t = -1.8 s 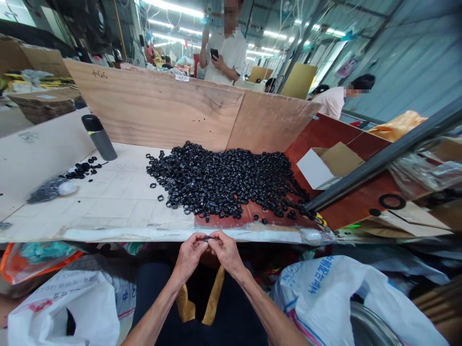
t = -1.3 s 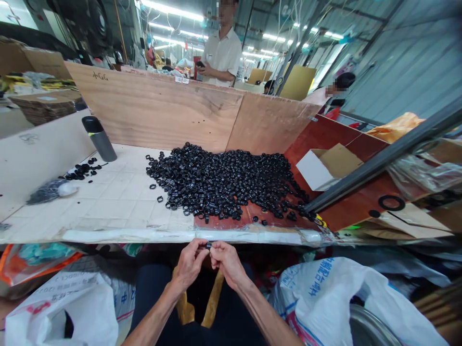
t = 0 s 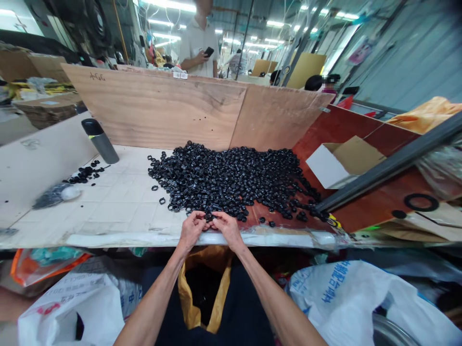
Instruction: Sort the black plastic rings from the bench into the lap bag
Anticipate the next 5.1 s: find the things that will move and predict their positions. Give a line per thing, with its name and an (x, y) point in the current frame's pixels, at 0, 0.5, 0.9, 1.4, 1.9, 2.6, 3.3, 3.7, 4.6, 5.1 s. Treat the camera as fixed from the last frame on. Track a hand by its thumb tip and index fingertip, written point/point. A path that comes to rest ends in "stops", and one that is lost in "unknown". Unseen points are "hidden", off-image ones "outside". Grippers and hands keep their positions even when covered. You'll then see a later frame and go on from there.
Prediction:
black plastic ring: (209, 217) (210, 218) (210, 219) (210, 221) (209, 221) (209, 222) (206, 243) (204, 252) (212, 255) hidden
left hand: (207, 219)/(204, 215) (210, 221)/(207, 216) (210, 223)/(210, 217) (210, 224)/(210, 219) (210, 225)/(210, 219) (208, 224)/(209, 219) (207, 247)/(209, 242) (207, 257)/(209, 252) (210, 259)/(214, 251) (218, 272)/(219, 266)
right hand: (212, 219)/(211, 213) (213, 222)/(212, 217) (213, 222)/(212, 217) (212, 222)/(212, 222) (212, 224)/(211, 217) (212, 224)/(212, 226) (209, 241)/(208, 242) (208, 252)/(207, 256) (215, 250)/(217, 258) (257, 229)/(258, 221)

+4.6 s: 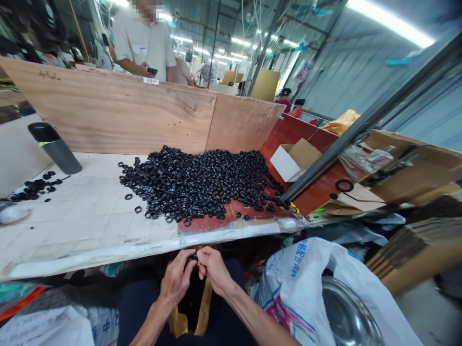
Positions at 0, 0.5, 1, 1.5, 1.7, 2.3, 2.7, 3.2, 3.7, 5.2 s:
black plastic ring: hidden hidden hidden hidden (196, 225) (196, 223) (196, 222) (193, 224) (193, 223) (198, 252)
left hand: (194, 261)/(197, 253) (202, 272)/(203, 266) (191, 225)/(190, 221) (192, 227)/(192, 223) (193, 227)/(193, 221) (193, 226)/(192, 220) (193, 226)/(193, 220) (194, 227)/(192, 222) (192, 226)/(193, 222) (193, 259)/(203, 256)
right hand: (197, 251)/(199, 259) (234, 225)/(235, 218) (221, 221)/(216, 211) (201, 231)/(200, 225) (201, 228)/(201, 225) (198, 225)/(198, 220) (199, 223)/(199, 218) (196, 224)/(194, 222) (194, 222)/(193, 221) unknown

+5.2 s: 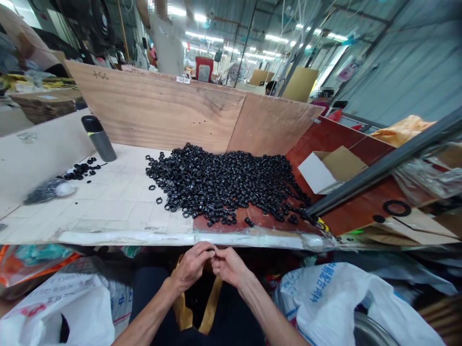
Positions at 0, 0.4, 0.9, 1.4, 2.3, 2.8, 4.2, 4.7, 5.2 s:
left hand: (206, 256)/(217, 256) (206, 248)/(207, 245) (204, 243)/(205, 243) (204, 223)/(212, 216) (209, 225)/(209, 217) (208, 222)/(208, 214) (206, 223)/(210, 218) (206, 223)/(209, 218) (203, 221)/(205, 215)

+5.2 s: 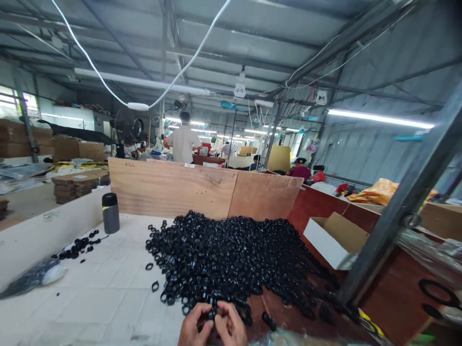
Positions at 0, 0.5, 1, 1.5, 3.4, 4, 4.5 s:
black plastic ring: hidden hidden hidden (226, 314) (219, 324) (213, 310) (214, 312)
left hand: (211, 315)/(213, 305) (215, 319)/(216, 308) outside (211, 319)/(214, 320) (219, 339)/(221, 317) (212, 317)/(217, 307) (212, 318)/(218, 308)
right hand: (218, 310)/(217, 322) (219, 317)/(217, 313) (233, 345)/outside (229, 321)/(226, 307) (221, 323)/(219, 313) (218, 314)/(215, 307) (218, 312)/(218, 315)

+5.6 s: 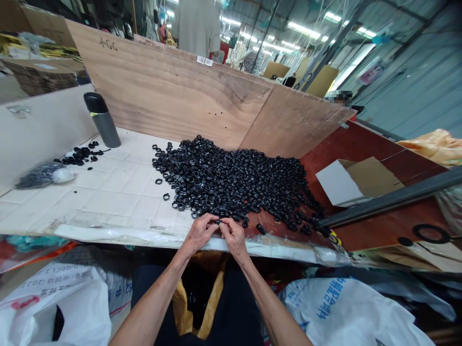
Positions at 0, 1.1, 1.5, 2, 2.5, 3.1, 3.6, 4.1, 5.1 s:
black plastic ring: (218, 221) (218, 222) (218, 223) (218, 222) (218, 222) (217, 238) (215, 272) hidden hidden
left hand: (218, 225)/(220, 221) (218, 225)/(219, 220) (219, 227)/(220, 222) (217, 224)/(218, 220) (217, 224)/(218, 220) (216, 243)/(218, 239) (215, 276)/(216, 272) (206, 246)/(205, 246) (208, 227)/(209, 221)
right hand: (222, 223)/(220, 224) (223, 224)/(220, 222) (223, 222)/(223, 215) (223, 224)/(221, 230) (224, 223)/(221, 231) (220, 243)/(219, 240) (216, 275)/(218, 275) (227, 240)/(227, 240) (219, 225)/(218, 217)

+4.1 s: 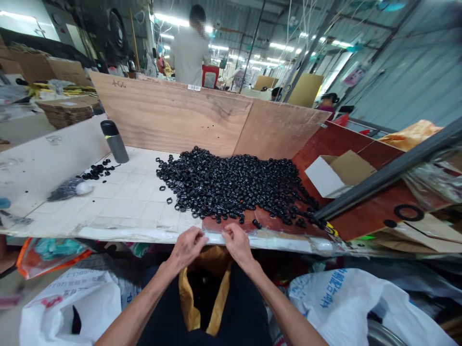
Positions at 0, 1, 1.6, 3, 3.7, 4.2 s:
left hand: (205, 239)/(204, 239) (207, 224)/(208, 219) (209, 224)/(207, 218) (208, 221)/(210, 216) stops
right hand: (224, 234)/(224, 234) (216, 221)/(216, 215) (213, 221)/(211, 217) (211, 221)/(211, 221) (211, 220)/(211, 221) (212, 220)/(212, 213)

